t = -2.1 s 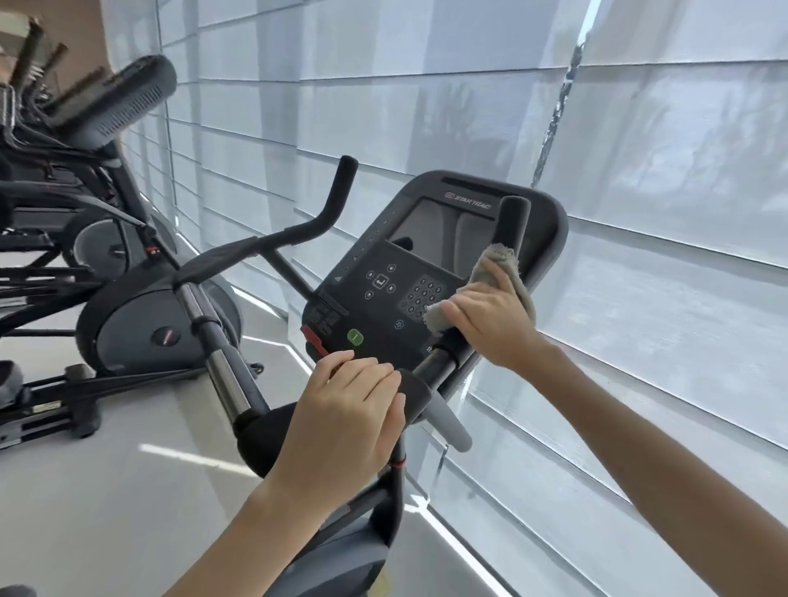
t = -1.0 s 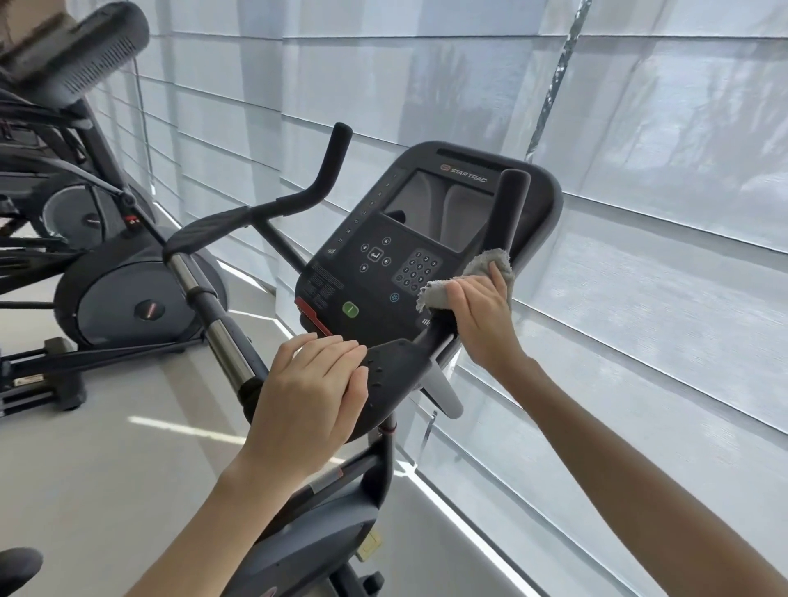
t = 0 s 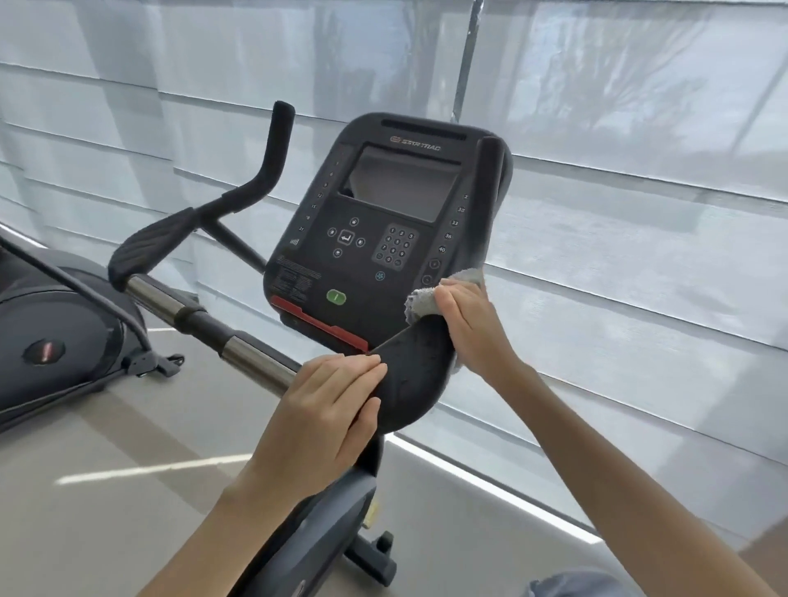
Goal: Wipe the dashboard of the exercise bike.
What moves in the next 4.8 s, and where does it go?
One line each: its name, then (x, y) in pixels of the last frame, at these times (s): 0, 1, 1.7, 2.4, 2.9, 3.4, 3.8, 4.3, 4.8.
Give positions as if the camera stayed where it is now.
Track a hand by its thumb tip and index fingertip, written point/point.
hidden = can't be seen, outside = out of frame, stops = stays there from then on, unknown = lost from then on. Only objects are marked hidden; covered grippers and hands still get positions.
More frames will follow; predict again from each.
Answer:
grey cleaning cloth: (443, 295) (421, 316) (409, 334) (423, 314) (372, 381) (432, 303) (374, 340) (403, 298) (372, 385)
left hand: (376, 389)/(381, 366) (347, 424)/(346, 396) (327, 429)/(333, 400) (303, 420)/(303, 388) (276, 423)/(291, 387) (310, 434)/(329, 408) (280, 425)/(298, 398) (280, 423)/(298, 394) (264, 427)/(289, 393)
right hand: (441, 288)/(422, 304) (415, 315)/(403, 324) (392, 320)/(390, 324) (413, 308)/(405, 307) (343, 404)/(342, 380) (425, 298)/(422, 301) (354, 326)/(371, 344) (401, 279)/(399, 298) (335, 410)/(341, 388)

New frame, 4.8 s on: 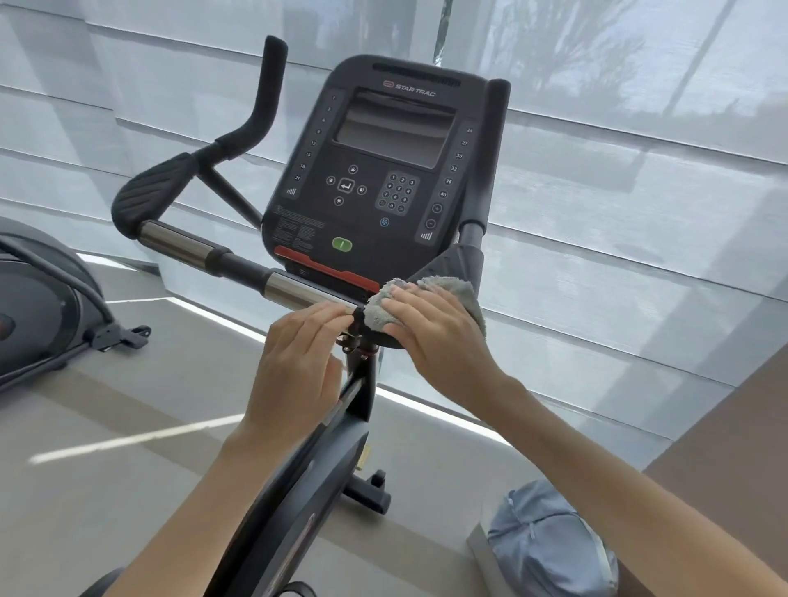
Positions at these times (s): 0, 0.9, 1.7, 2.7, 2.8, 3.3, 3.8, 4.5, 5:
grey cleaning cloth: (419, 302) (436, 319) (453, 297) (439, 219) (407, 257) (373, 278) (304, 275) (249, 260) (293, 296)
left hand: (327, 343)/(344, 314) (354, 357)/(370, 323) (343, 376)/(362, 328) (280, 362)/(287, 306) (274, 356)/(280, 300) (238, 317)/(253, 274) (213, 289)/(234, 260) (180, 291)/(196, 255) (217, 303)/(239, 267)
right hand: (390, 324)/(389, 308) (423, 314)/(404, 310) (453, 302)/(446, 278) (420, 220)/(411, 220) (397, 248)/(393, 249) (329, 269)/(333, 286) (265, 249)/(266, 257) (214, 246)/(218, 244) (300, 314)/(286, 291)

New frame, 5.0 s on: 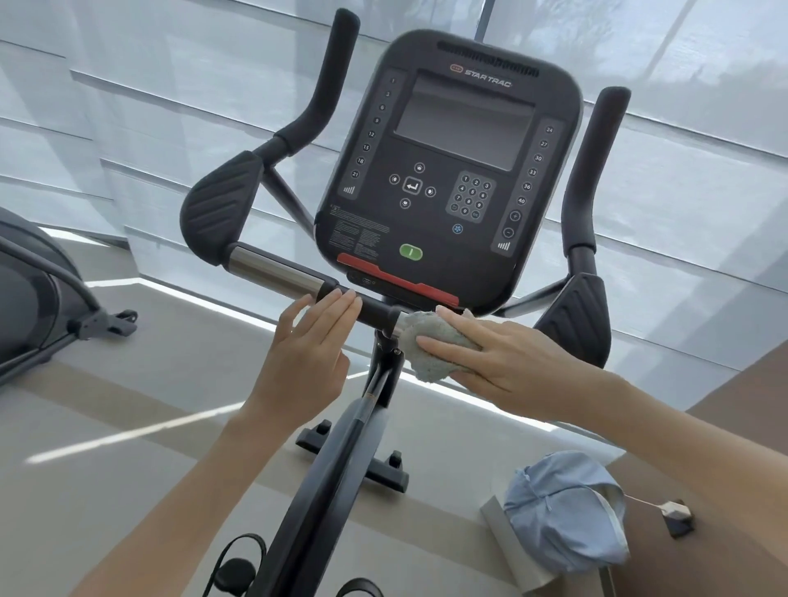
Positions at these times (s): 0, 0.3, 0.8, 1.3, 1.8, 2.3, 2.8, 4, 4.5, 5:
grey cleaning cloth: (433, 343) (376, 321) (461, 361) (375, 315) (459, 328) (457, 345) (389, 322) (426, 341) (432, 327) (343, 309)
left hand: (335, 345)/(353, 302) (321, 349)/(336, 300) (345, 365)/(356, 316) (324, 355)/(338, 303) (337, 354)/(350, 304) (338, 338)/(353, 291) (328, 344)/(347, 303) (330, 348)/(348, 305) (332, 353)/(350, 307) (290, 358)/(300, 309)
right hand: (450, 366)/(420, 334) (383, 347)/(362, 321) (469, 392)/(468, 389) (372, 334)/(349, 312) (426, 332)/(428, 306) (486, 368)/(431, 315) (369, 328)/(380, 277) (403, 341)/(435, 318) (427, 360)/(438, 304) (310, 301)/(339, 293)

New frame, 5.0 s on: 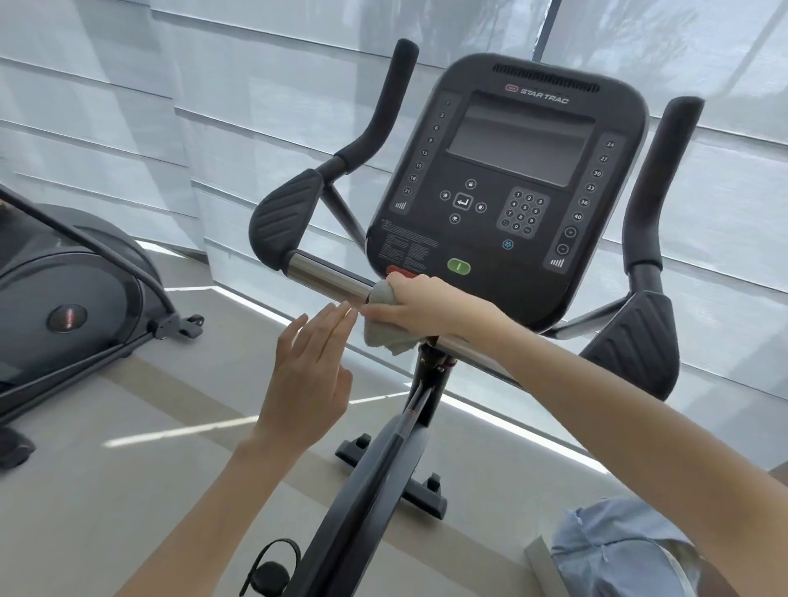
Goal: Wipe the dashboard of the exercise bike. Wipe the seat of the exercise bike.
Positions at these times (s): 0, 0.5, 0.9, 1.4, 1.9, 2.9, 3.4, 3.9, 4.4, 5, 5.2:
grey cleaning cloth: (389, 316) (439, 333) (505, 347) (440, 331) (527, 355) (482, 352) (514, 397) outside outside hidden hidden
left hand: (337, 359)/(349, 314) (367, 373)/(382, 323) (391, 371)/(406, 316) (378, 365)/(403, 313) (393, 387)/(406, 329) (381, 376)/(396, 313) (384, 419)/(386, 347) outside unknown
right hand: (358, 307)/(386, 302) (416, 323)/(434, 315) (503, 383)/(519, 319) (424, 336)/(438, 284) (549, 396)/(533, 334) (470, 343)/(486, 330) (508, 433)/(507, 360) outside outside unknown

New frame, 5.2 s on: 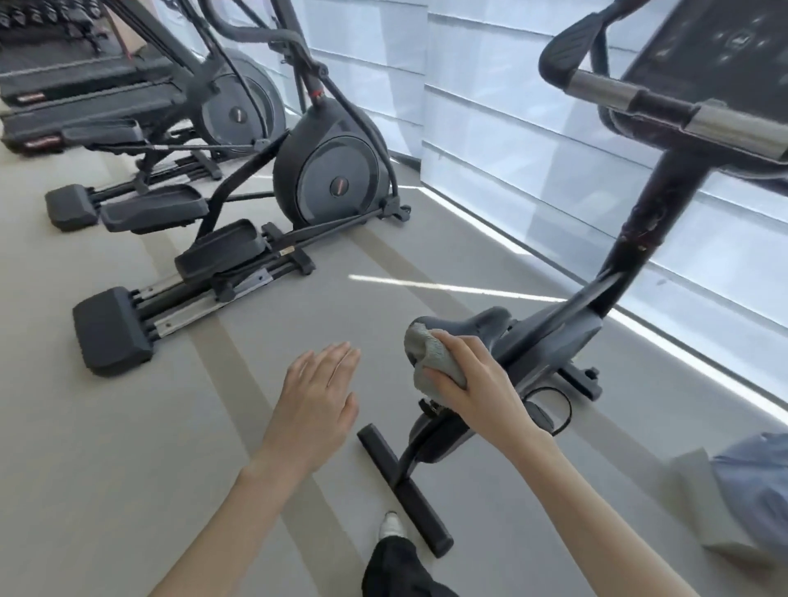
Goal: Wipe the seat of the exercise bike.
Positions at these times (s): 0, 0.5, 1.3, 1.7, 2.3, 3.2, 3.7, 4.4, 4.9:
grey cleaning cloth: (432, 361) (508, 312) (488, 329) (503, 303) (497, 315) (501, 318) (490, 329) (486, 356) (493, 321)
left hand: (350, 391)/(352, 359) (422, 314)/(428, 304) (438, 314)/(447, 318) (437, 313)/(445, 322) (436, 314)/(445, 323) (458, 319)/(468, 322) (451, 311)/(460, 314) stops
right hand: (429, 369)/(428, 335) (508, 312)/(515, 298) (467, 341)/(484, 321) (497, 306)/(508, 300) (496, 300)/(500, 300) (498, 313)/(517, 305) (477, 333)/(491, 316) (484, 350)/(505, 341) (477, 320)/(490, 307)

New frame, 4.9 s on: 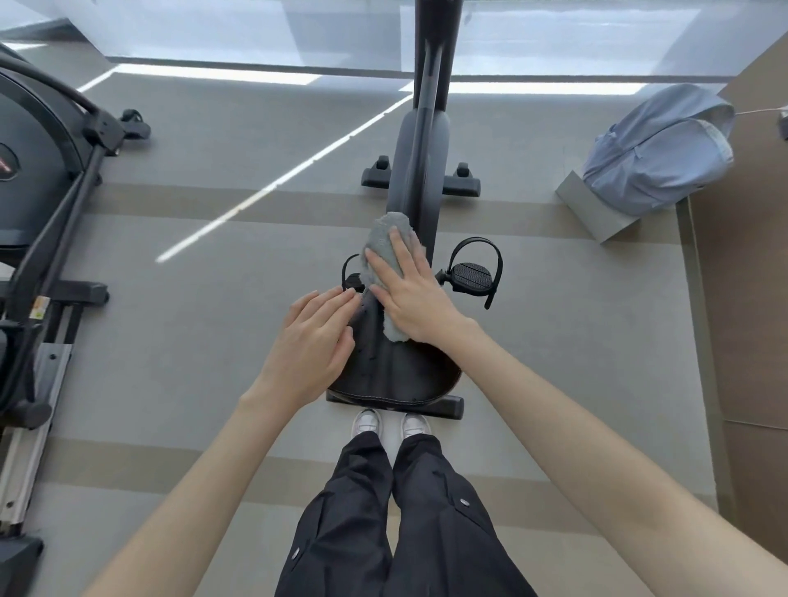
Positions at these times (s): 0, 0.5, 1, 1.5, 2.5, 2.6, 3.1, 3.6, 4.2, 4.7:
grey cleaning cloth: (392, 265) (399, 274) (392, 265) (405, 285) (388, 248) (398, 258) (445, 362) (423, 325) (425, 372) (417, 356)
left hand: (345, 324)/(351, 301) (341, 327)/(346, 304) (344, 318)/(349, 296) (355, 316)/(360, 294) (327, 272)/(348, 251) (325, 275)/(350, 255) (370, 302)/(392, 292) (372, 292)/(394, 282) (354, 281)/(384, 279) (351, 282)/(385, 283)
right hand: (375, 281)/(373, 246) (386, 291)/(390, 248) (375, 274)/(377, 237) (395, 283)/(410, 240) (375, 227)/(379, 211) (387, 248)/(401, 216) (442, 346)/(451, 321) (420, 293)/(426, 277) (411, 363)/(450, 362) (409, 345)/(447, 339)

